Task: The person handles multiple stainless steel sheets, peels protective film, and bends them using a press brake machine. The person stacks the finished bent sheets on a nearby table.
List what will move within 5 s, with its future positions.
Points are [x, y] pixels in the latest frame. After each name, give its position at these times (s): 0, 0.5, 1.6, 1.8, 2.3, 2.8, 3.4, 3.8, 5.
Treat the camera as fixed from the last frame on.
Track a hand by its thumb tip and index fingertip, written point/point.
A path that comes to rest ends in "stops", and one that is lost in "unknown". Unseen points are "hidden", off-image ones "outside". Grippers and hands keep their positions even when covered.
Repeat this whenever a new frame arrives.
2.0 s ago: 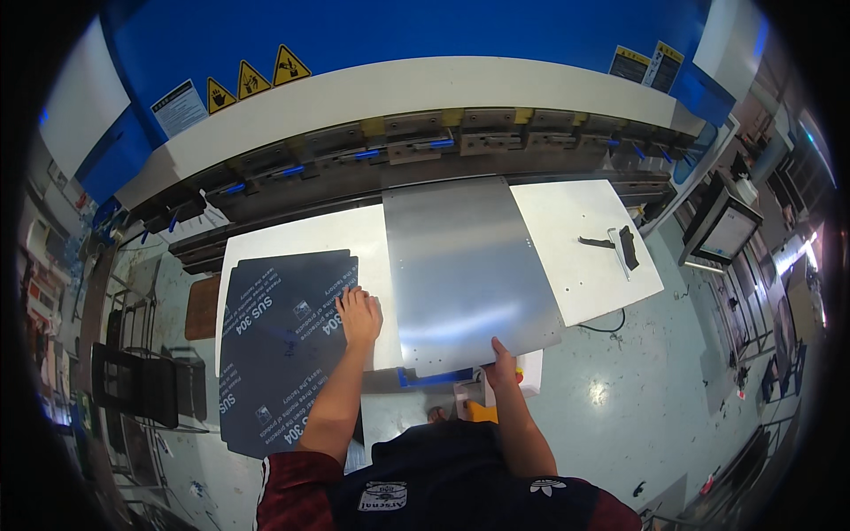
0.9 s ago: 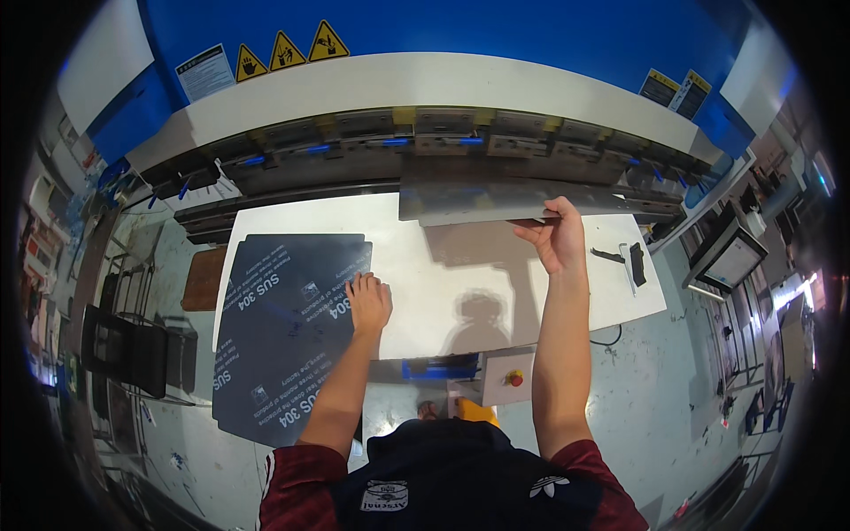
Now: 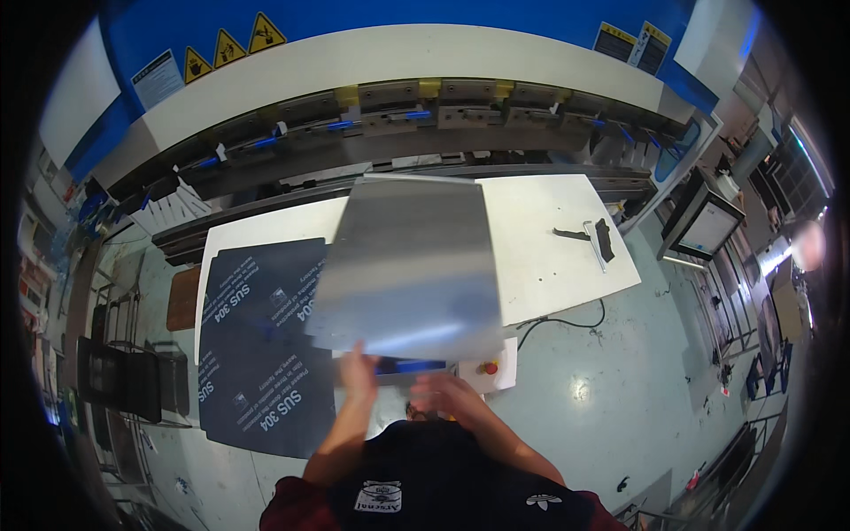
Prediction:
stainless steel sheet with bent edges: [412, 263] [304, 342] [459, 276] [451, 266] [437, 271] [438, 264] stops
left hand: [356, 339]/[359, 340] [198, 389]/[204, 392] [422, 189]/[417, 175] [394, 233]/[389, 223] [343, 299]/[321, 285] stops
right hand: [440, 377]/[426, 378] [418, 296]/[427, 286] [489, 367]/[481, 368] [449, 352]/[447, 354] [464, 347]/[458, 352] [458, 341]/[450, 347] stops

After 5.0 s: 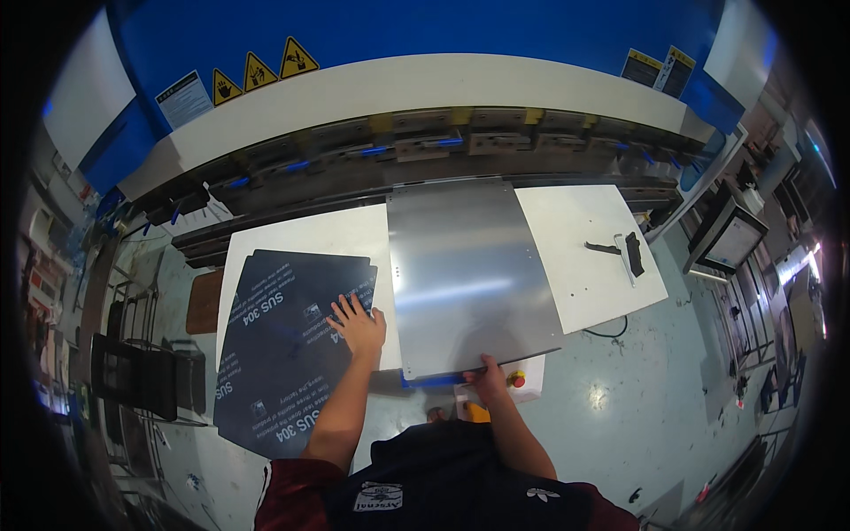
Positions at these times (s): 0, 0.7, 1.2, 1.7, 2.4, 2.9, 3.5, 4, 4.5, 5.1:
stainless steel sheet with bent edges: [467, 275] [469, 274] [470, 273] [485, 232] [483, 213] [486, 229] [468, 274] stops
right hand: [484, 354]/[477, 355] [484, 352]/[478, 355] [485, 350]/[480, 352] [513, 242]/[487, 247] [517, 193]/[491, 200] [524, 232]/[496, 240] [489, 344]/[485, 346] stops

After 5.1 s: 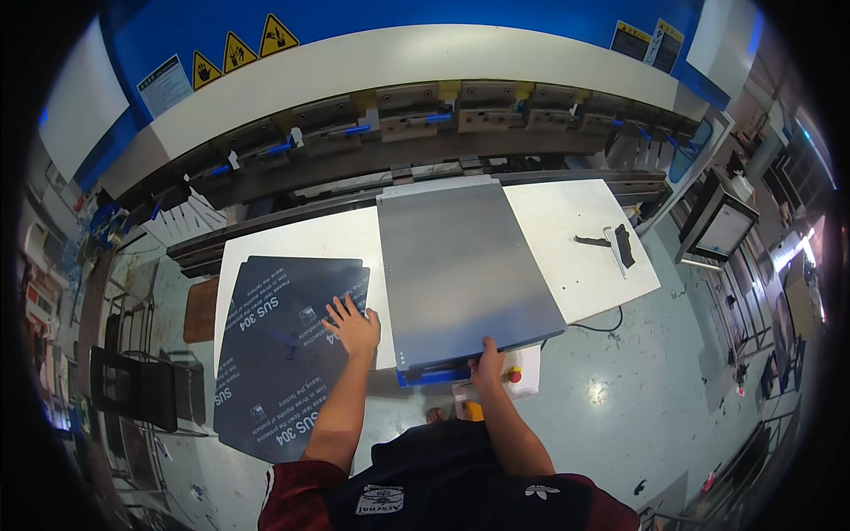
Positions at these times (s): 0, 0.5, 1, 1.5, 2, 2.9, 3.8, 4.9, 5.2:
stainless steel sheet with bent edges: [464, 269] [463, 268] [464, 268] [463, 269] [463, 269] [471, 188] [476, 148] [451, 269] [462, 270]
right hand: [487, 334]/[484, 337] [488, 333]/[483, 337] [487, 333]/[484, 337] [486, 333]/[484, 338] [487, 334]/[482, 338] [498, 165]/[481, 169] [487, 120]/[476, 129] [499, 335]/[491, 336] [495, 338]/[490, 342]

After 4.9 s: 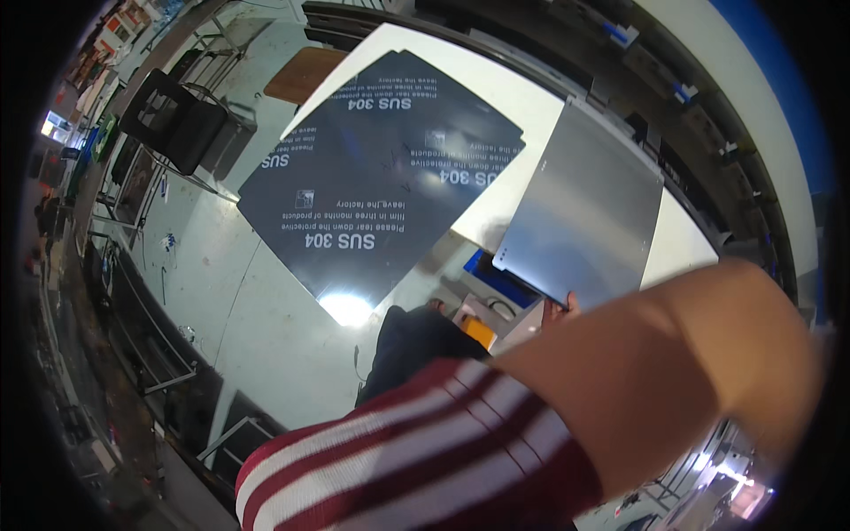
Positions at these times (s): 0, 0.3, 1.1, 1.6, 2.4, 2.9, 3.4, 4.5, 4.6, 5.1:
stainless steel sheet with bent edges: [584, 206] [587, 214] [598, 213] stops
right hand: [574, 292]/[565, 287] [566, 290]/[557, 290] [529, 284]/[560, 281] [525, 285]/[558, 281] [522, 282]/[555, 278] [522, 282]/[555, 277] [522, 281]/[557, 277] [532, 283]/[569, 292] stops

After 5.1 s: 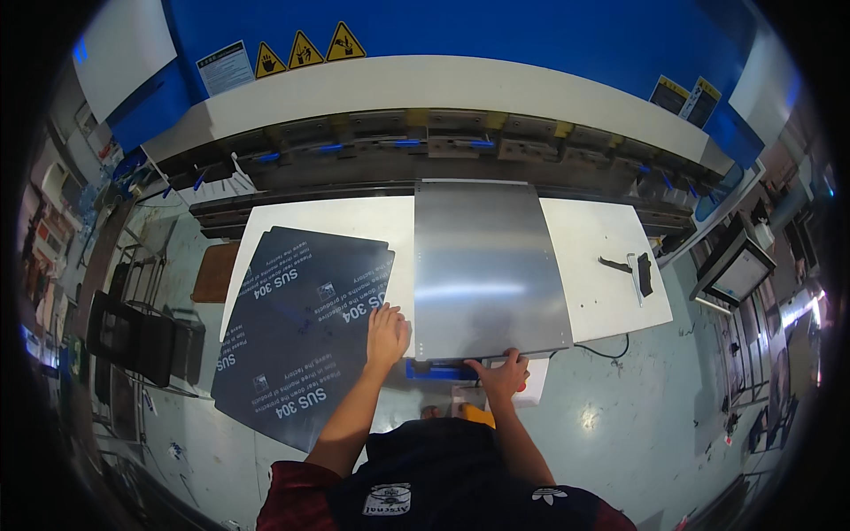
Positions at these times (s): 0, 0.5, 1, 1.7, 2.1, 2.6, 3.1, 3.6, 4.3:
stainless steel sheet with bent edges: [487, 268] [489, 269] [514, 220] [531, 197] [501, 253] [482, 307] [443, 451] [416, 458] [408, 449]
left hand: [404, 323]/[401, 318] [403, 323]/[401, 318] [397, 321]/[398, 317] [397, 320]/[397, 317] [481, 341]/[496, 336] [473, 393]/[474, 387] [361, 530]/[328, 506] [329, 503]/[339, 490] [316, 529]/[330, 490]
right hand: [469, 361]/[509, 353] [470, 360]/[509, 353] [504, 255]/[554, 240] [509, 196]/[561, 185] [514, 306]/[530, 302] [551, 400]/[550, 391] [519, 428]/[515, 421] [526, 351]/[502, 353] [467, 416]/[463, 414]

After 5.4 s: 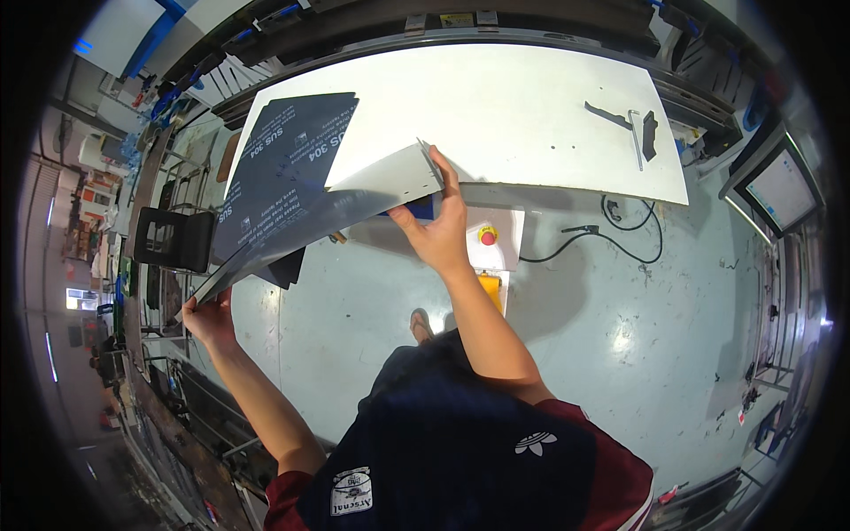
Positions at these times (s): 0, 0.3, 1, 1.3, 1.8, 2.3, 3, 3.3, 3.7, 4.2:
stainless steel sheet with bent edges: [332, 212] [332, 218] [328, 256] [328, 331] [339, 387] [320, 404] [269, 433] [272, 435] [246, 417] [252, 484]
left hand: [190, 295]/[202, 274] [196, 301]/[205, 279] [269, 371]/[273, 348] [278, 390]/[285, 368] [302, 379]/[308, 386] [315, 385]/[305, 381] [300, 427]/[293, 416] [303, 442]/[305, 424] [316, 468]/[319, 453] outside
right hand: [385, 210]/[434, 151] [389, 213]/[430, 154] [453, 294]/[446, 274] [450, 319]/[449, 316] [445, 343]/[411, 344] [297, 370]/[307, 370] [188, 427]/[189, 419] [188, 431]/[193, 421] [198, 335]/[212, 329] [228, 411]/[236, 415]

